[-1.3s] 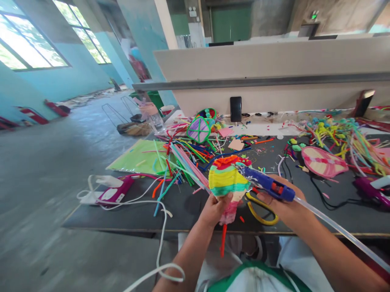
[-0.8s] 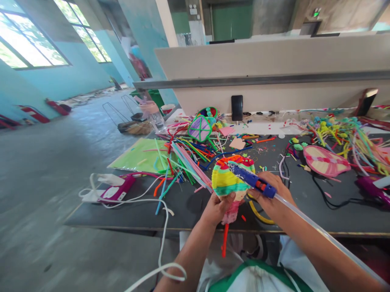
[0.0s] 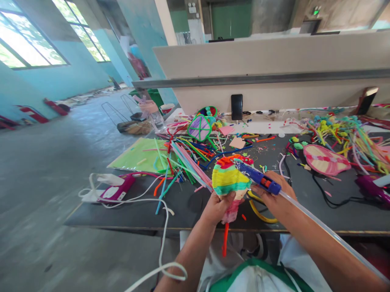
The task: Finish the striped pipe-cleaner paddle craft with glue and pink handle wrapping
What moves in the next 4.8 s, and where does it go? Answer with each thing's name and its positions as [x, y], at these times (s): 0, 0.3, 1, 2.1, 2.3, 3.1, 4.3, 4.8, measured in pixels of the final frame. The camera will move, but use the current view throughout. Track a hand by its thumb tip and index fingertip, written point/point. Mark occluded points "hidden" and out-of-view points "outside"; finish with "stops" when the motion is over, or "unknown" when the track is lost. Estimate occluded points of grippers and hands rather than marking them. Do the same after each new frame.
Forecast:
striped pipe-cleaner paddle: [232, 186] [232, 186] [232, 183] [226, 179] stops
blue hot glue gun: [260, 178] [262, 179] [277, 164] [262, 164] [262, 164] [262, 164] [267, 165] [262, 160]
left hand: [236, 192]/[238, 185] [237, 192]/[238, 185] [238, 191]/[238, 186] [234, 186]/[235, 184] [234, 187]/[235, 184] [234, 187]/[235, 184] [230, 188]/[233, 184] [233, 186]/[232, 178]
right hand: [254, 185]/[259, 184] [255, 186]/[258, 185] [272, 174]/[263, 170] [266, 199]/[257, 175] [266, 196]/[258, 171] [269, 190]/[262, 171] [261, 178]/[253, 173] [258, 169]/[251, 170]

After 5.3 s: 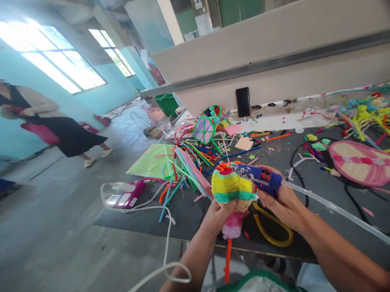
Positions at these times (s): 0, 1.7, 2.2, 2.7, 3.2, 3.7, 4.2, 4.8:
striped pipe-cleaner paddle: [232, 193] [235, 194] [232, 194] [227, 197] [231, 187] [269, 165] [257, 169] [263, 163]
blue hot glue gun: [263, 178] [265, 176] [291, 162] [283, 169] [287, 172] stops
left hand: [238, 200]/[239, 192] [238, 201]/[240, 192] [237, 204]/[239, 196] [233, 206]/[237, 195] [241, 201]/[243, 187] [252, 206]/[253, 173] [198, 155]/[202, 151] [184, 151]/[184, 149]
right hand: [258, 195]/[258, 168] [259, 189]/[258, 172] [291, 171]/[284, 167] [282, 167]/[284, 170] [286, 204]/[288, 183] [280, 164]/[272, 156] [265, 164]/[258, 157] [267, 162]/[263, 153]

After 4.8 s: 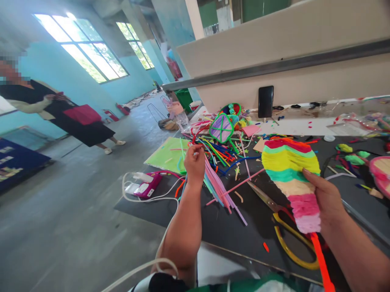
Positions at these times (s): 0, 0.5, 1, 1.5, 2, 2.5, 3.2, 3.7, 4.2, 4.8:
striped pipe-cleaner paddle: [292, 173] [290, 172] [290, 174] [288, 172] [282, 177] [281, 177] [281, 178] [281, 178] [288, 175] [284, 175]
pink pipe cleaner strip: hidden hidden hidden hidden hidden hidden hidden hidden [193, 167] [209, 138]
right hand: [299, 172]/[293, 161] [298, 173]/[293, 161] [297, 173]/[294, 162] [295, 174]/[294, 161] [288, 177]/[287, 163] [286, 179]/[284, 167] [286, 179]/[286, 164] [286, 179]/[285, 165] [293, 176]/[292, 161] [294, 178]/[287, 165]

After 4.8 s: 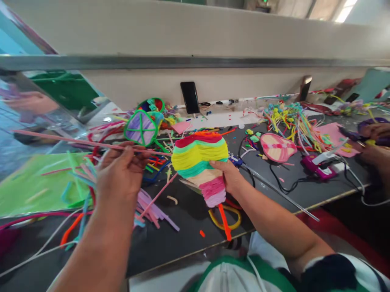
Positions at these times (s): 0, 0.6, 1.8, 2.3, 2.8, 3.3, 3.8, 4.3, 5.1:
striped pipe-cleaner paddle: [202, 164] [200, 165] [174, 158] [169, 157] [167, 156] [163, 155] [165, 155] [176, 157] [172, 220]
pink pipe cleaner strip: [94, 144] [113, 180] [95, 191] [90, 195] [81, 195] [80, 193] [82, 196] [94, 188] [125, 174]
pink and cream pipe-cleaner paddle: [277, 148] [277, 148] [277, 148] [274, 144] [269, 112] [225, 96] [216, 123] [223, 122] [223, 122]
left hand: [131, 149]/[131, 144] [169, 167]/[170, 161] [161, 167]/[153, 154] [154, 167]/[146, 153] [151, 166]/[146, 155] [147, 165]/[143, 153] [147, 166]/[147, 150] [157, 176]/[163, 160] [146, 179]/[149, 177]
right hand: [209, 164]/[205, 154] [210, 164]/[204, 154] [210, 172]/[203, 156] [273, 159]/[272, 155] [282, 94]/[278, 93] [231, 92]/[232, 90] [215, 125]/[211, 121] [195, 156]/[192, 153] [183, 201]/[187, 203]

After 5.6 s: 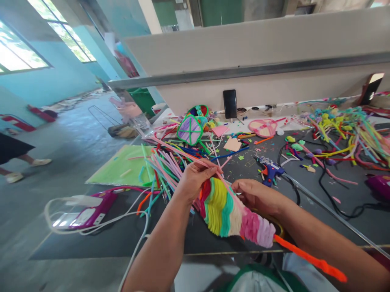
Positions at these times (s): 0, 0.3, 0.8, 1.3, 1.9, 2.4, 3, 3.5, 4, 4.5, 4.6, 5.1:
striped pipe-cleaner paddle: [230, 212] [227, 216] [230, 218] [232, 218] [232, 215] [235, 206] [238, 199] [230, 199] [228, 209] [229, 213] [233, 213] [228, 209]
pink pipe cleaner strip: [195, 160] [204, 163] [208, 167] [212, 173] [224, 167] [225, 171] [232, 165] [233, 164] [240, 161] [238, 177] [237, 177] [231, 174]
left hand: [219, 168]/[217, 169] [223, 171]/[222, 170] [224, 176]/[224, 178] [226, 185]/[227, 184] [207, 161]/[208, 159] [217, 173]/[222, 172] [223, 168]/[227, 166] [218, 164]/[219, 168] [224, 170]/[225, 172] [225, 174]/[225, 174] [223, 173]/[223, 173] [218, 170]/[220, 170]
right hand: [238, 188]/[232, 193] [233, 199]/[224, 198] [231, 202]/[229, 202] [231, 199]/[231, 202] [231, 195]/[235, 205] [237, 187]/[236, 195] [240, 181]/[238, 187] [251, 167]/[237, 179] [253, 166]/[246, 160] [264, 180]/[249, 184] [252, 188]/[245, 187] [242, 195]/[238, 182]

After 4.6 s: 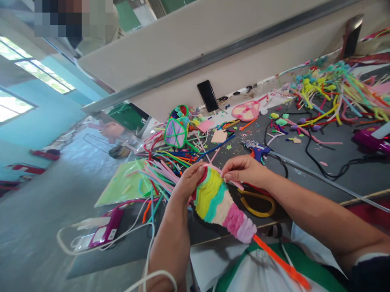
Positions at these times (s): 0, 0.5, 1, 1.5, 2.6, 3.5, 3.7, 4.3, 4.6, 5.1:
striped pipe-cleaner paddle: [218, 202] [215, 199] [214, 198] [214, 195] [213, 194] [217, 178] [218, 175] [219, 168] [218, 166] [217, 164]
pink pipe cleaner strip: [217, 168] [211, 166] [211, 167] [212, 166] [209, 165] [210, 148] [211, 146] [212, 138] [211, 136] [211, 135]
left hand: [205, 168]/[209, 167] [200, 166]/[205, 165] [203, 166]/[207, 166] [204, 166]/[209, 166] [199, 166]/[205, 163] [195, 164]/[200, 159] [196, 164]/[199, 161] [193, 163]/[199, 155] [192, 162]/[197, 152] [191, 158]/[197, 154]
right hand: [224, 176]/[222, 176] [219, 184]/[218, 173] [219, 186]/[212, 173] [220, 182]/[212, 180] [218, 180]/[211, 174] [225, 164]/[222, 159] [226, 162]/[223, 158] [230, 155]/[227, 149] [231, 154]/[229, 147] [230, 155]/[228, 151]

